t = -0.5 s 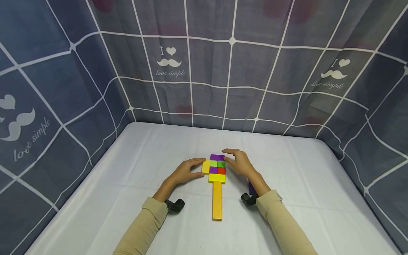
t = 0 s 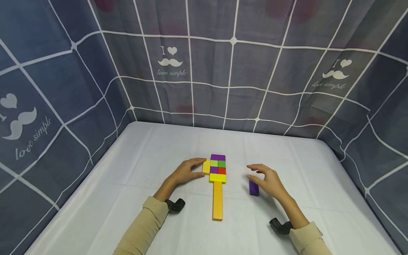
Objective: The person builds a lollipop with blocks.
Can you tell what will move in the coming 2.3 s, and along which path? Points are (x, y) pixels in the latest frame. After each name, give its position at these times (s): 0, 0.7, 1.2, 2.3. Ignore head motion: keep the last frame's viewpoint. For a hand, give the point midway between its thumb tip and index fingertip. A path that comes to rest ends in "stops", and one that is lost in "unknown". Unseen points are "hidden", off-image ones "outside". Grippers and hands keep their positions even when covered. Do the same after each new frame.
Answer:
purple rectangular block: (254, 187) (254, 186) (246, 168) hidden
right hand: (246, 173) (255, 189) (246, 170) unknown

